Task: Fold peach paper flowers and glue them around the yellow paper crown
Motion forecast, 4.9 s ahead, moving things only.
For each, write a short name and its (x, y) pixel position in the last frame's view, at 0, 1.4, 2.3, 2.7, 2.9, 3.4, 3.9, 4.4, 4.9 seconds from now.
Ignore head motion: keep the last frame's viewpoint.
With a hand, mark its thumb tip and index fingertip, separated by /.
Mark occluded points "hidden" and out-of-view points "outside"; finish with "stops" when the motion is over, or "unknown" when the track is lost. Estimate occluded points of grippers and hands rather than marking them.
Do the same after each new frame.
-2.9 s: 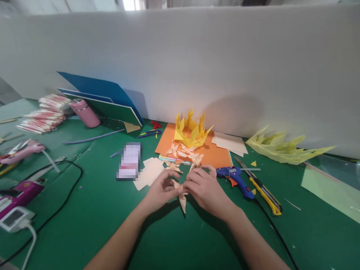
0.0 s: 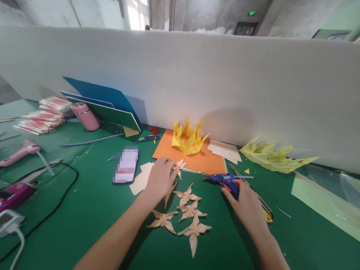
blue hot glue gun: (228, 182) (215, 180) (208, 188) (208, 188) (210, 188) (211, 188) (210, 188) (215, 183) (219, 178)
peach paper flower: (178, 167) (177, 177) (174, 181) (174, 181) (175, 180) (175, 177) (175, 176) (172, 176) (176, 172)
left hand: (175, 169)/(176, 170) (178, 179)/(175, 170) (175, 183)/(174, 174) (176, 182)/(173, 175) (176, 183)/(174, 175) (177, 181)/(175, 176) (175, 181)/(175, 176) (172, 178)/(171, 173) (179, 175)/(174, 172)
right hand: (225, 186)/(230, 182) (205, 187)/(209, 196) (200, 194)/(201, 195) (200, 194)/(202, 194) (201, 194)/(202, 193) (202, 192)/(203, 192) (201, 193)/(203, 194) (205, 190)/(210, 187) (218, 179)/(225, 184)

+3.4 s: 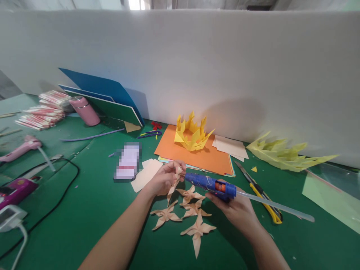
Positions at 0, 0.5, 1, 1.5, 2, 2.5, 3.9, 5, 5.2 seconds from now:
blue hot glue gun: (217, 187) (216, 187) (221, 181) (224, 175) (230, 178) stops
peach paper flower: (178, 175) (178, 174) (175, 174) (179, 170) (183, 168) (184, 170) (177, 177) (174, 178) (177, 168)
left hand: (180, 179)/(178, 174) (178, 179)/(178, 174) (175, 176)/(174, 171) (182, 173)/(177, 169) (187, 172)/(183, 172) (184, 173)/(183, 173) (174, 173)/(170, 170) (170, 169)/(167, 171) (163, 175)/(164, 178)
right hand: (206, 191)/(208, 190) (205, 192)/(208, 192) (210, 189)/(215, 185) (223, 177)/(230, 182) (181, 184)/(188, 162) (190, 175)/(186, 172) (188, 176)/(186, 181) (182, 172)/(182, 175) (183, 163)/(184, 166)

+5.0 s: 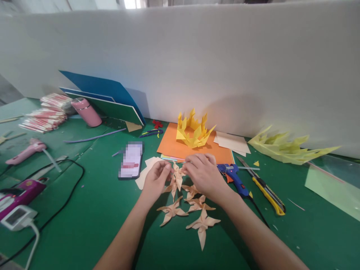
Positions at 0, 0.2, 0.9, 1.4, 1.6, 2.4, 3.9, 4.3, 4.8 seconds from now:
peach paper flower: (177, 175) (180, 165) (181, 161) stops
peach paper flower: (172, 189) (172, 189) (173, 189) (175, 184) (174, 182) (176, 183) (178, 182) (174, 180) (172, 177)
left hand: (173, 165)/(170, 168) (167, 172)/(167, 175) (169, 193)/(178, 187) (170, 187)/(172, 187) (170, 183)/(170, 182) (179, 188)/(180, 181) (182, 182)/(179, 179) (178, 179)/(173, 178) (172, 184)/(174, 175)
right hand: (185, 168)/(185, 171) (185, 160)/(186, 163) (190, 152)/(186, 155) (189, 179)/(187, 176) (180, 189)/(181, 184) (181, 180)/(176, 184) (181, 180)/(180, 175) (223, 176)/(225, 174) (234, 184)/(233, 181)

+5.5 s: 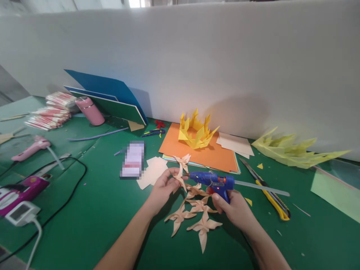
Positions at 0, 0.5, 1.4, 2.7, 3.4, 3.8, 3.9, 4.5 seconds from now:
blue hot glue gun: (218, 182) (213, 186) (217, 184) (214, 187) (238, 171) (234, 168) stops
right hand: (209, 193)/(211, 201) (207, 194)/(216, 209) (208, 192)/(217, 206) (208, 197)/(206, 198) (234, 177)/(240, 181) (234, 170)/(242, 175) (226, 171)/(233, 171) (190, 180)/(188, 185)

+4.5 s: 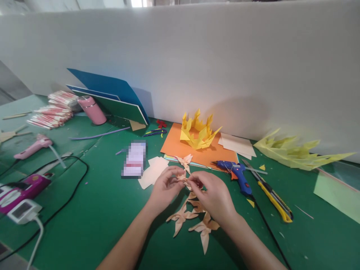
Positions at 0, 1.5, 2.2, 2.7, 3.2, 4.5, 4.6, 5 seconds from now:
left hand: (187, 184)/(185, 175) (179, 186)/(180, 180) (183, 185)/(184, 182) (187, 180)/(179, 170) (184, 178)/(177, 170) (183, 179)/(172, 170) stops
right hand: (192, 180)/(190, 185) (187, 180)/(184, 185) (185, 182)/(186, 183) (186, 180)/(188, 185) (185, 182)/(185, 183) (190, 180)/(182, 180) stops

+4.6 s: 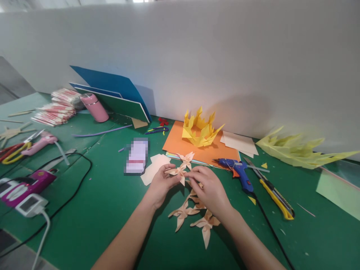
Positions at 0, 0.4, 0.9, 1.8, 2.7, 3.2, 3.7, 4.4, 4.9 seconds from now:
peach paper flower: (181, 173) (180, 172) (183, 172) (183, 170) (184, 168) (184, 168) (186, 170) (193, 164) (190, 167)
left hand: (184, 176)/(174, 167) (185, 174)/(172, 168) (188, 184)/(185, 176) (183, 174)/(186, 176) (183, 175)/(188, 174) (184, 176)/(189, 175) (189, 182)/(194, 180) (183, 174)/(181, 174) (190, 174)/(188, 179)
right hand: (191, 177)/(183, 177) (191, 176)/(184, 176) (194, 173)/(186, 174) (193, 174)/(185, 174) (194, 173)/(185, 173) (190, 172)/(184, 175) (189, 173)/(187, 176) (195, 166)/(194, 172) (187, 173)/(186, 175)

